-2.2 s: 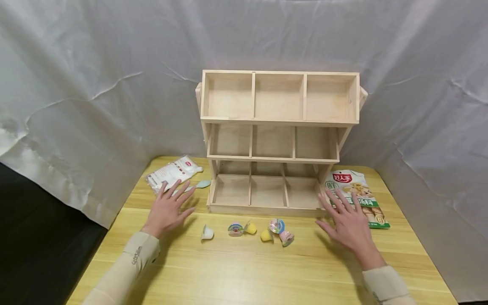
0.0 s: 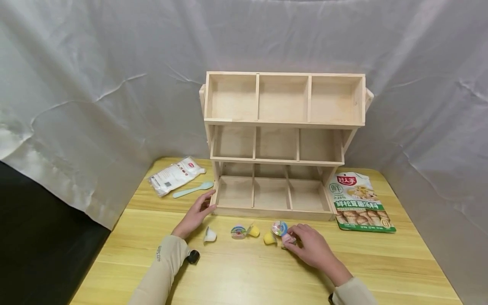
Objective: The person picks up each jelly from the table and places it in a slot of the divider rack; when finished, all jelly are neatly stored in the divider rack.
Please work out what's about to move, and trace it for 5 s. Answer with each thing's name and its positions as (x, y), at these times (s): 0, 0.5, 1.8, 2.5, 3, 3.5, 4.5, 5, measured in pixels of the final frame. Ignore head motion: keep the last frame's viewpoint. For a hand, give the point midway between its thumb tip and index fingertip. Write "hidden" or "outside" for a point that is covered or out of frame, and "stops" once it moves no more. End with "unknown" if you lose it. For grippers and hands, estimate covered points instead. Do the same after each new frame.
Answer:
pink jelly cup: (287, 241) (288, 242) (283, 224) (264, 204) (252, 197) (243, 190) (232, 188) (231, 186)
right hand: (286, 240) (286, 242) (284, 225) (263, 205) (252, 198) (243, 191) (230, 186) (230, 181)

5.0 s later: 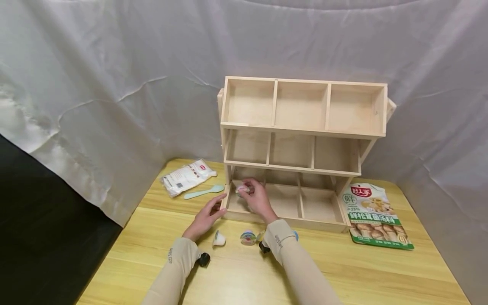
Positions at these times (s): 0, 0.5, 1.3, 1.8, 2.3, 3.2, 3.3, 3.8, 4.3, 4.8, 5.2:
right hand: (242, 186) (242, 183) (240, 186) (237, 191) (238, 191) (237, 191) (237, 191) (241, 187) (263, 197) (282, 225) (286, 234)

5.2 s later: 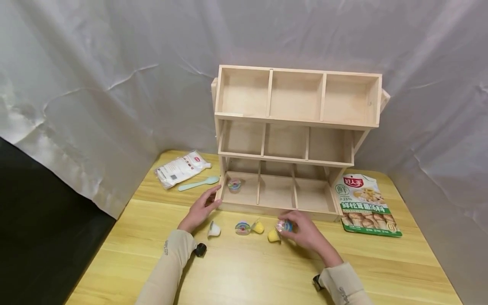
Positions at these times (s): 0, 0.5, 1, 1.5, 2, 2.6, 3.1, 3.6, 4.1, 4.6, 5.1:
pink jelly cup with blue lid: (285, 226) (285, 226) (286, 224) (285, 218) (276, 210) (266, 201) (260, 197) (258, 196) (255, 195) (252, 196) (248, 194)
right hand: (281, 225) (280, 224) (281, 222) (280, 217) (272, 209) (262, 201) (256, 196) (255, 193) (252, 193) (249, 194) (246, 192)

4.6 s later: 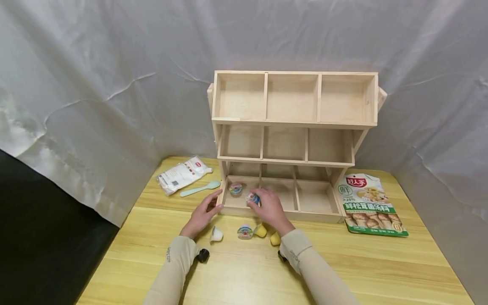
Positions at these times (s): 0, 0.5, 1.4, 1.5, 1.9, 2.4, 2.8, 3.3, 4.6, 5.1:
right hand: (250, 197) (247, 195) (246, 195) (245, 195) (245, 195) (245, 195) (246, 194) (255, 203) (254, 229) (254, 227)

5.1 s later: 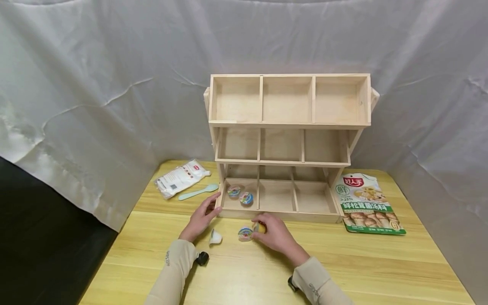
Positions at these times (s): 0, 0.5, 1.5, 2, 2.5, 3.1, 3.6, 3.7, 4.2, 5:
yellow jelly cup: (259, 228) (262, 223) (267, 201) (268, 197) (272, 192) (272, 190) (272, 192) stops
right hand: (253, 228) (255, 222) (265, 199) (266, 196) (269, 190) (270, 188) (269, 191) stops

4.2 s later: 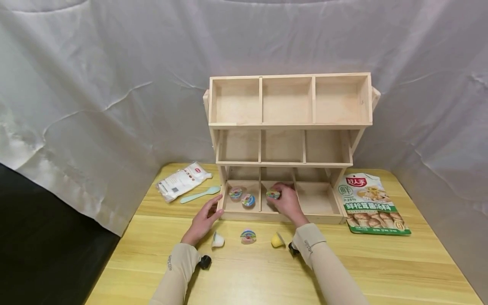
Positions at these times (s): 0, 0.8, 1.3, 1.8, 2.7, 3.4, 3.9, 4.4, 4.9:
right hand: (270, 193) (270, 194) (271, 194) (271, 194) (271, 191) (272, 204) (270, 215) (269, 219) (273, 234)

